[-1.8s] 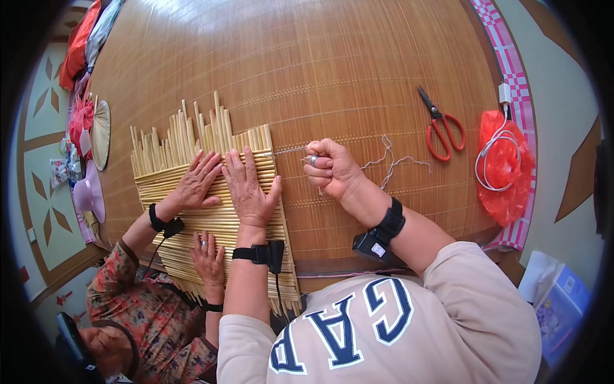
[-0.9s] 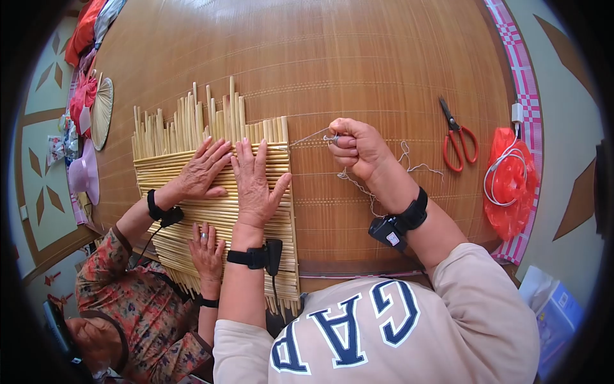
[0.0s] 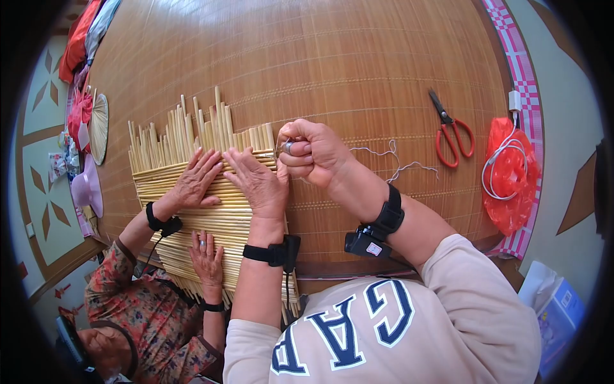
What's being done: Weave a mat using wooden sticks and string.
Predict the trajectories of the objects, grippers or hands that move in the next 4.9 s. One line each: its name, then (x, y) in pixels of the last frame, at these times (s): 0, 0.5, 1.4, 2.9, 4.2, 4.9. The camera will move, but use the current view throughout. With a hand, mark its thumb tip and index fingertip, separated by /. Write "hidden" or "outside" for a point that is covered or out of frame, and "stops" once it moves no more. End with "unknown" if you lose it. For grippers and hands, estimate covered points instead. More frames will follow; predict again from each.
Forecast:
white string: (374, 153) (386, 155) (329, 154) (350, 156) (358, 174) (333, 182)
left hand: (279, 159)/(247, 145) (280, 160)/(256, 149) (276, 159)/(255, 145) (282, 166)/(241, 149) (281, 168)/(256, 154) (266, 166)/(253, 154)
right hand: (288, 125)/(296, 133) (306, 114)/(317, 122) (298, 94)/(309, 101) (313, 167)/(317, 175) (252, 151)/(260, 160) (226, 171)/(239, 179)

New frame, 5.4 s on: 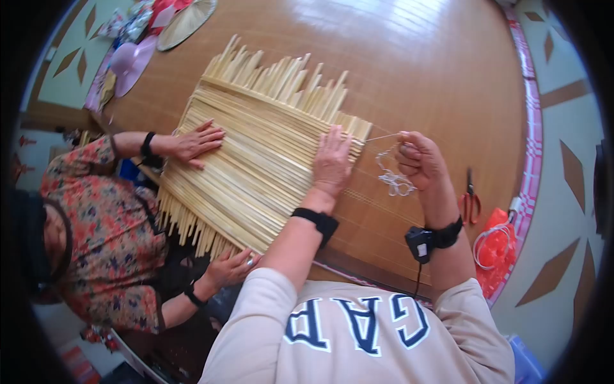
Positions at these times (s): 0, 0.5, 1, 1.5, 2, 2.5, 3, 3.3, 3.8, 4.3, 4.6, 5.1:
white string: (391, 179) (416, 180) (417, 137) (440, 137) (441, 140) (442, 141) (435, 145) (425, 146) (431, 142) (437, 144) (438, 145) (447, 145)
left hand: (361, 146)/(363, 131) (352, 144)/(360, 129) (350, 146)/(359, 131) (363, 148)/(361, 132) (362, 149)/(361, 134) (365, 151)/(363, 135) (365, 151)/(360, 132) (358, 150)/(358, 132) (334, 157)/(325, 128) (360, 164)/(352, 133) stops
right hand: (417, 130)/(419, 140) (406, 117)/(416, 128) (473, 84)/(469, 83) (393, 131)/(389, 123) (383, 132)/(386, 129) (385, 138)/(386, 136) (376, 136)/(378, 134) (369, 140)/(372, 137) (369, 137)/(373, 134) (380, 135)/(382, 134) (383, 142)/(384, 139) (409, 123)/(403, 117)

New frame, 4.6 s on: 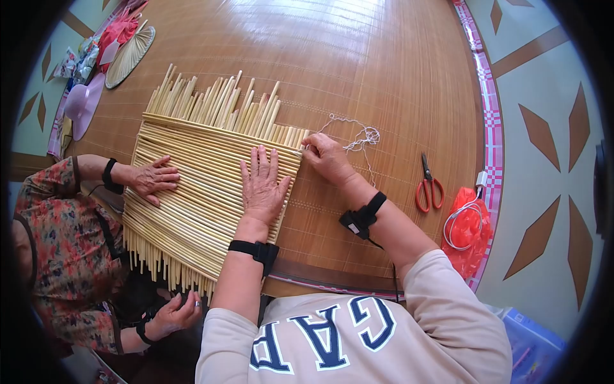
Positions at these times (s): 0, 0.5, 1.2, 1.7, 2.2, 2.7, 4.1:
white string: (365, 136) (372, 133) (362, 136) (359, 137) (358, 137) (352, 140) (353, 138)
left hand: (288, 176)/(273, 147) (291, 172)/(275, 147) (294, 174)/(282, 145) (302, 182)/(284, 147) stops
right hand: (306, 148)/(307, 144) (326, 122)/(319, 118) (311, 140)/(310, 137) (309, 141)/(314, 141) (308, 148)/(311, 146) (305, 154)/(308, 153) (305, 145)/(307, 143)

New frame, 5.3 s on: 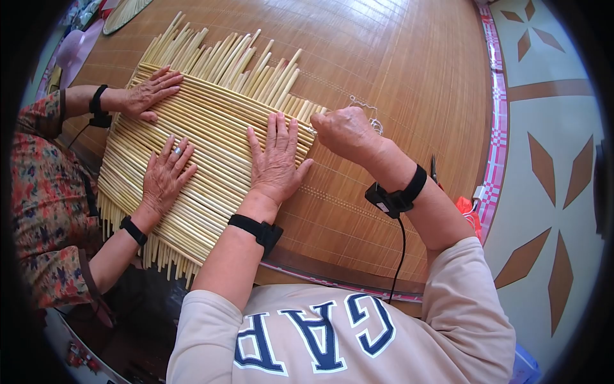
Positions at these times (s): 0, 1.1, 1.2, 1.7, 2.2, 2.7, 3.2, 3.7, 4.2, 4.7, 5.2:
white string: (375, 124) (363, 105) (363, 105) hidden hidden hidden hidden (361, 106) (361, 110) (359, 105) (348, 140)
right hand: (322, 125)/(324, 124) (318, 124)/(319, 123) (318, 125)/(319, 123) (319, 124)/(322, 125) (319, 123)/(321, 122) (319, 124)/(322, 124) (316, 127)/(319, 127) (310, 134)/(313, 132) (313, 123)/(314, 124) stops

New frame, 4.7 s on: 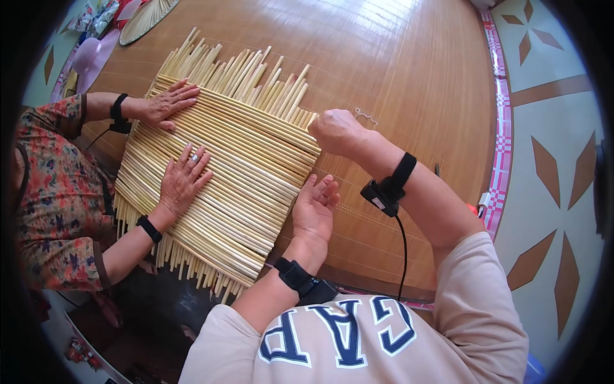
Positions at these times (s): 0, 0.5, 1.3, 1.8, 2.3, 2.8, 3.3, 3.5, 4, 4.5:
white string: (365, 116) (356, 148) (366, 145) (358, 146) (358, 145) (360, 144) (359, 147) (349, 137) stops
left hand: (312, 175)/(317, 174) (287, 203)/(299, 193) (279, 199)/(297, 193) (280, 211)/(297, 202) (275, 208)/(293, 200) (274, 210)/(291, 197) (273, 209)/(291, 199) (274, 210)/(293, 201) (279, 208)/(296, 201) (312, 144)/(308, 139)
right hand: (322, 133)/(323, 135) (322, 131)/(323, 131) (318, 129)/(321, 130) (321, 130)/(322, 130) (322, 131)/(320, 131) (317, 131)/(321, 131) (319, 131)/(321, 128) (331, 126)/(331, 111) (313, 151)/(310, 147) (315, 147)/(311, 146)

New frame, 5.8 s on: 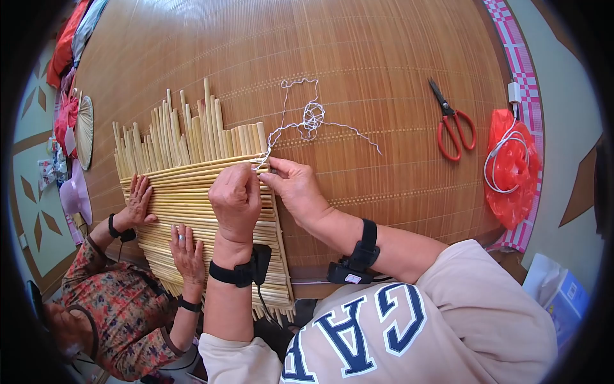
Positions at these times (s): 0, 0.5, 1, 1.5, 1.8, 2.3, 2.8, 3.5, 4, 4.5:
white string: (310, 117) (311, 117) (311, 118) (312, 118) (311, 118) (311, 117) (311, 117) (308, 119) (308, 119) (253, 162)
left hand: (252, 168)/(250, 174) (252, 169)/(250, 177) (254, 169)/(250, 177) (252, 170)/(247, 177) (249, 176)/(244, 183) (249, 171)/(247, 182) (252, 168)/(248, 179) (284, 201)/(241, 183) (247, 224)/(263, 183) (245, 210)/(255, 183)
right hand: (261, 175)/(257, 160) (261, 173)/(257, 160) (261, 174)/(257, 162) (259, 174)/(255, 163) (258, 176)/(254, 165) (258, 175)/(255, 159) (260, 175)/(256, 159) (262, 176)/(259, 164) (259, 175)/(252, 173) (249, 191)/(245, 183)

